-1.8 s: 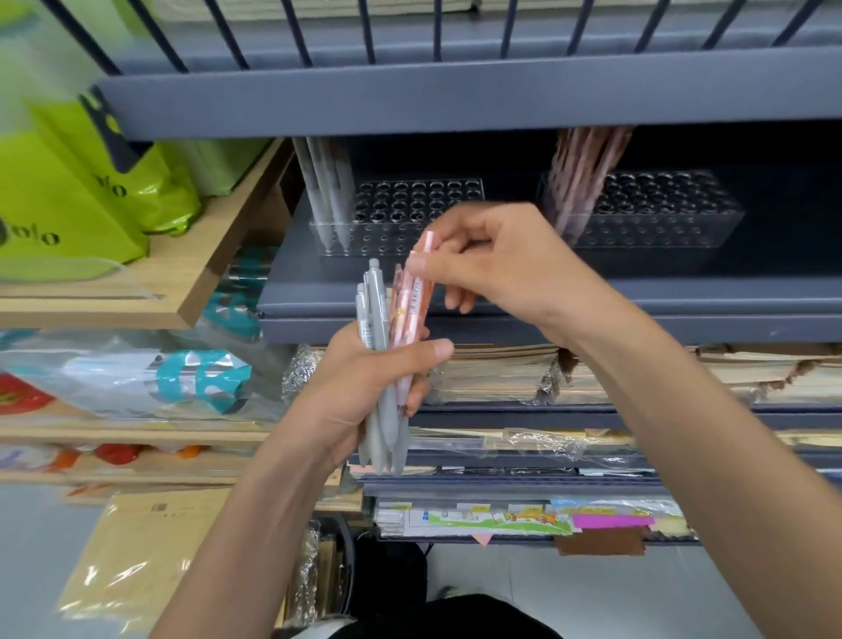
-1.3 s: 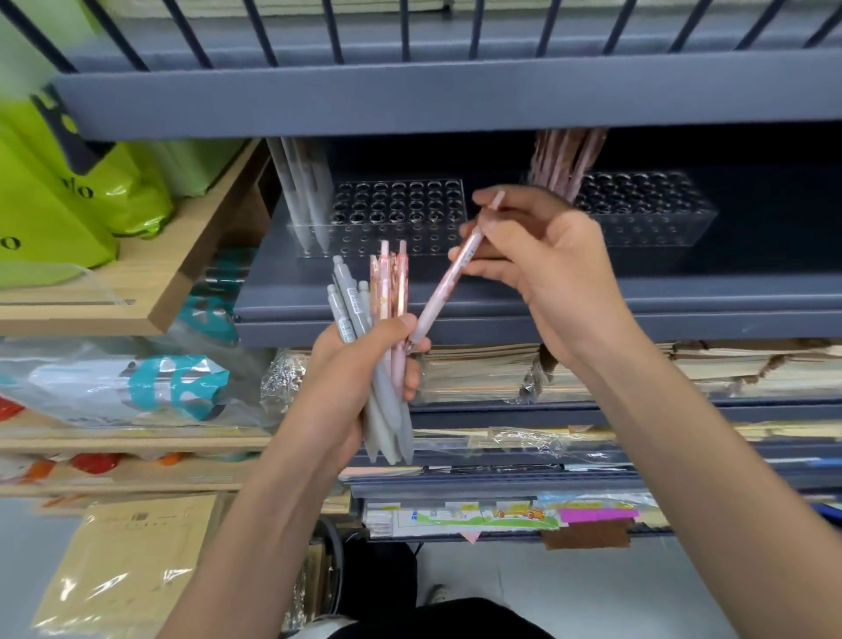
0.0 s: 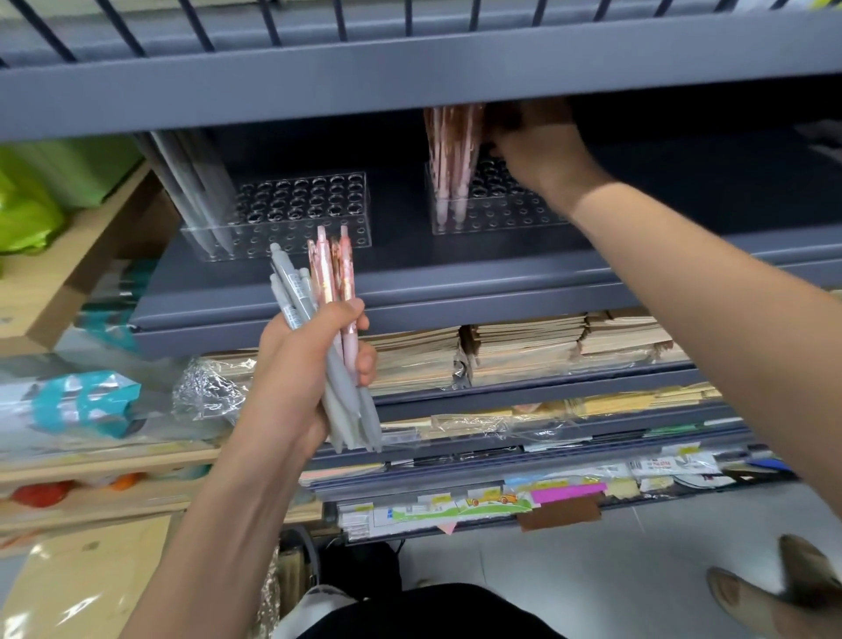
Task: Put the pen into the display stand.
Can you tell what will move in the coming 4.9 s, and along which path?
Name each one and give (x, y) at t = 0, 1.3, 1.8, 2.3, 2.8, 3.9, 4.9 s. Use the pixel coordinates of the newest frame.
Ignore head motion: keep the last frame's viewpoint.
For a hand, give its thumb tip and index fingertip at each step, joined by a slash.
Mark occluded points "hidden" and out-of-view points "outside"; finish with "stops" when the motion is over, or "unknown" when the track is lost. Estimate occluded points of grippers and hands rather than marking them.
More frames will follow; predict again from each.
bunch of grey and pink pens: (331, 343) (382, 366) (361, 359) (344, 350) (330, 344) (382, 342) (363, 314)
pink pen: (349, 300) (426, 329) (589, 127) (491, 138) (477, 153) hidden hidden
pink pen: (328, 300) (404, 319) (361, 312) (343, 302) (336, 298) (406, 293) (534, 135)
left hand: (362, 304)/(354, 316) (436, 338)/(414, 322) (375, 288)/(370, 309) (359, 287)/(347, 305) (346, 281)/(342, 301) (403, 293)/(412, 290) (369, 265)/(388, 266)
right hand: (492, 126)/(488, 111) (430, 270)/(439, 292) (635, 136)/(625, 122) (525, 113)/(509, 116) (509, 112)/(497, 110) (407, 255)/(409, 263) (588, 111)/(581, 101)

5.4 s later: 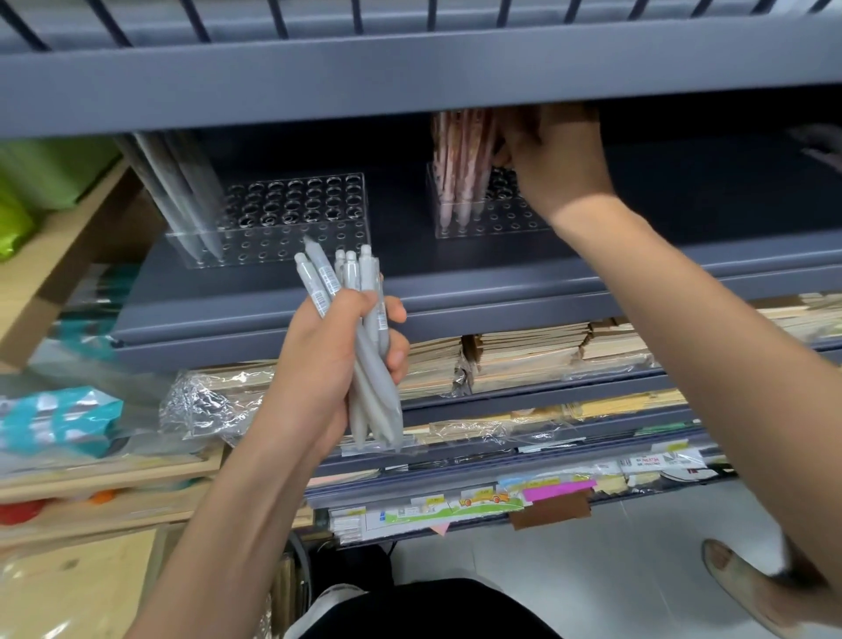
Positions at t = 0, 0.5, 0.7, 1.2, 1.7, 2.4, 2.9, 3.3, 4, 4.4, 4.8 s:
bunch of grey and pink pens: (360, 345) (323, 365) (315, 373) (213, 385) (96, 394) (139, 402) (103, 401) (110, 413) (121, 415) (202, 390) (223, 393)
grey pen: hidden (353, 343) (343, 341) (224, 337) (204, 281) (262, 189) (241, 149) (229, 156) (205, 169) stops
grey pen: hidden hidden hidden hidden hidden hidden hidden hidden (143, 385) (224, 366) (243, 301)
left hand: (373, 296)/(401, 302) (347, 314)/(372, 324) (339, 325)/(353, 318) (204, 328)/(230, 325) (86, 327)/(106, 343) (151, 337)/(159, 341) (128, 338)/(149, 358) (119, 348)/(120, 350) (136, 350)/(150, 372) (218, 332)/(233, 317) (228, 341)/(245, 342)
right hand: (509, 110)/(511, 105) (426, 189)/(425, 206) (329, 292)/(330, 289) (201, 275)/(205, 280) (219, 176)/(207, 185) (273, 182)/(259, 178) (269, 123)/(241, 147) unknown

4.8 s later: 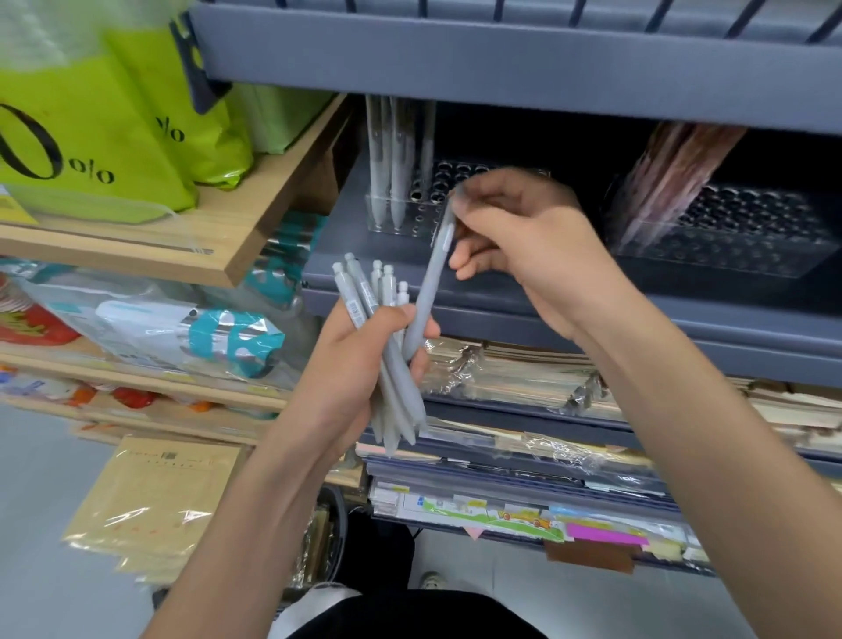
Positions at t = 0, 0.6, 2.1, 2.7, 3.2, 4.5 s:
bunch of grey and pink pens: (384, 353) (353, 356) (369, 370) (350, 379) (330, 389) (358, 394)
grey pen: (433, 274) (458, 134) hidden hidden hidden hidden
grey pen: hidden hidden (419, 292) (469, 143) (420, 157) (420, 157)
left hand: (405, 307)/(409, 311) (372, 305)/(379, 307) (393, 319)/(407, 324) (368, 301)/(382, 343) (350, 334)/(362, 346) (377, 328)/(394, 326)
right hand: (454, 208)/(454, 208) (489, 111)/(482, 123) (442, 206)/(446, 209) (510, 127)/(504, 124) (422, 104)/(438, 118) (418, 227)/(425, 244)

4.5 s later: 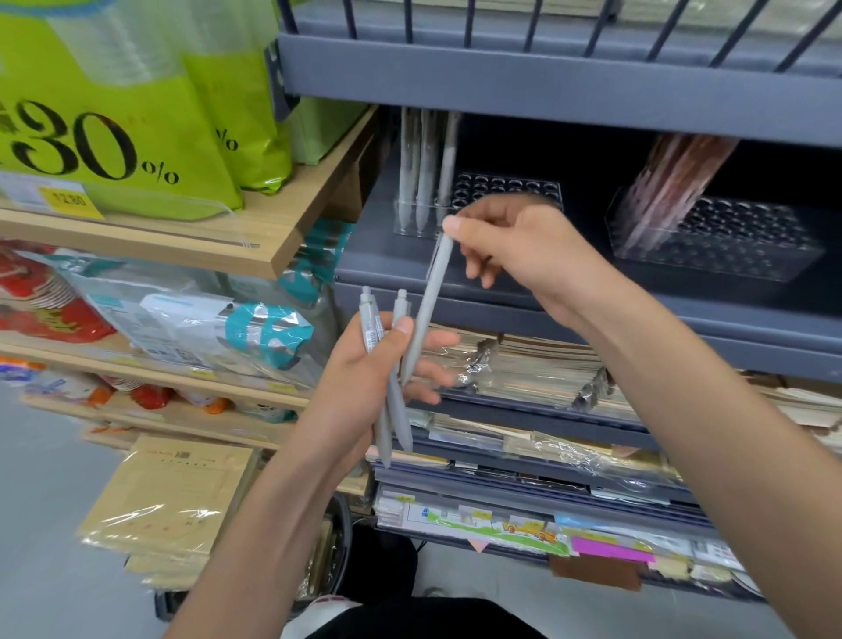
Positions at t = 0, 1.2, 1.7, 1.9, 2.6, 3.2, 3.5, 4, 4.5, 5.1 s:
bunch of grey and pink pens: (387, 375) (298, 386) (268, 411) (273, 407) (379, 378) (443, 368) (416, 370) (385, 378) (375, 363) hidden
grey pen: (429, 300) (450, 168) (448, 173) stops
grey pen: hidden (293, 360) (261, 381) (266, 376) (407, 341) (546, 257) (567, 163) (478, 158) (472, 151) (472, 151)
grey pen: hidden hidden hidden hidden hidden hidden hidden (406, 347) (393, 334) (438, 311)
grey pen: hidden hidden hidden hidden hidden hidden hidden (377, 382) (367, 370) (399, 349)
left hand: (407, 315)/(420, 316) (324, 330)/(330, 334) (299, 353)/(317, 363) (300, 350)/(319, 356) (392, 317)/(403, 329) (460, 307)/(465, 323) (421, 308)/(439, 340) (404, 317)/(410, 342) (382, 319)/(398, 336) (403, 298)/(429, 305)
right hand: (445, 226)/(450, 241) (447, 136)/(456, 149) (455, 159)/(452, 156) (456, 158)/(450, 156) (430, 251)/(434, 266) (505, 253)/(508, 261) (570, 159)/(566, 158) (495, 120)/(491, 129) (489, 132)/(488, 154) (459, 244)/(457, 256)

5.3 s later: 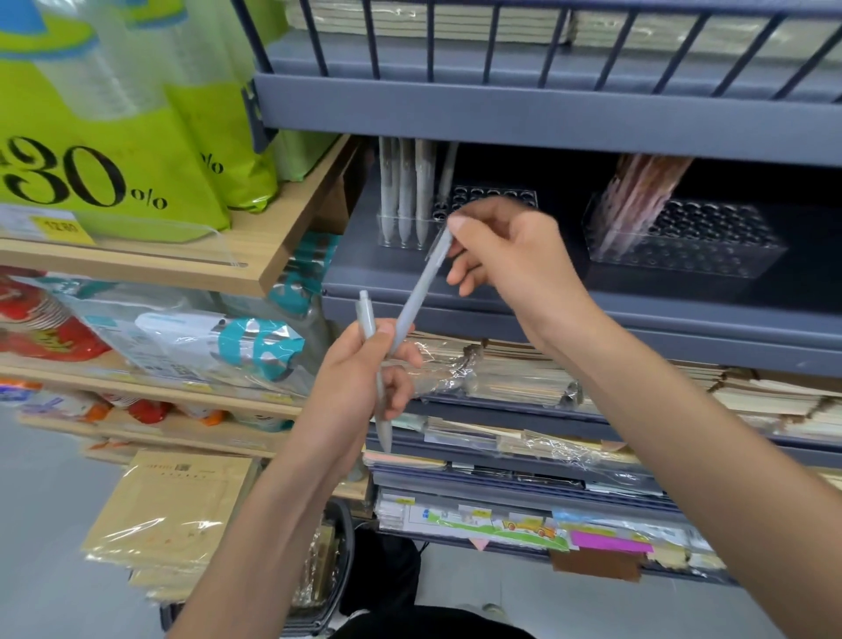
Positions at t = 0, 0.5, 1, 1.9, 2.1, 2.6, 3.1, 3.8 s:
grey pen: (424, 283) (424, 241) (471, 162) (438, 177) (438, 177) (438, 177) hidden hidden
grey pen: (375, 372) (368, 356) (351, 364) (368, 311) (396, 300) (486, 170) (445, 182) (443, 182)
left hand: (385, 323)/(404, 328) (381, 305)/(400, 303) (345, 321)/(357, 329) (369, 325)/(361, 317) (387, 328)/(388, 313) (400, 324)/(387, 280) (397, 322)/(386, 274) (391, 330)/(387, 277)
right hand: (453, 227)/(449, 232) (420, 238)/(426, 226) (504, 155)/(493, 163) (429, 210)/(426, 232) (396, 286)/(397, 284) (528, 165)/(513, 162) (444, 123)/(463, 142) (440, 157)/(450, 165)

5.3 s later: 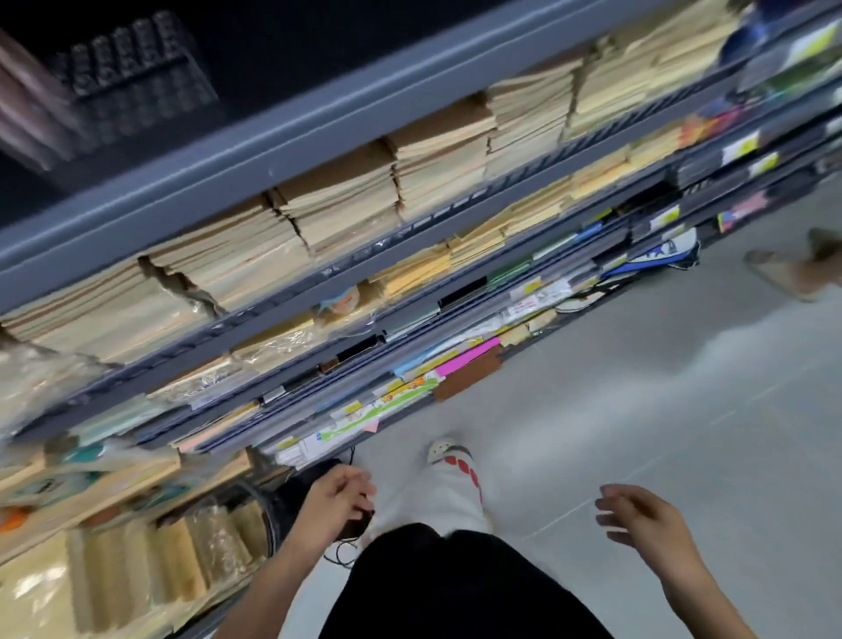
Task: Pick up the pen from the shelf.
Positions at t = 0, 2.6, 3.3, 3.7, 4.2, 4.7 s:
left hand: (359, 481)/(369, 486) outside outside outside outside outside
right hand: (614, 504)/(601, 500) outside outside outside outside outside

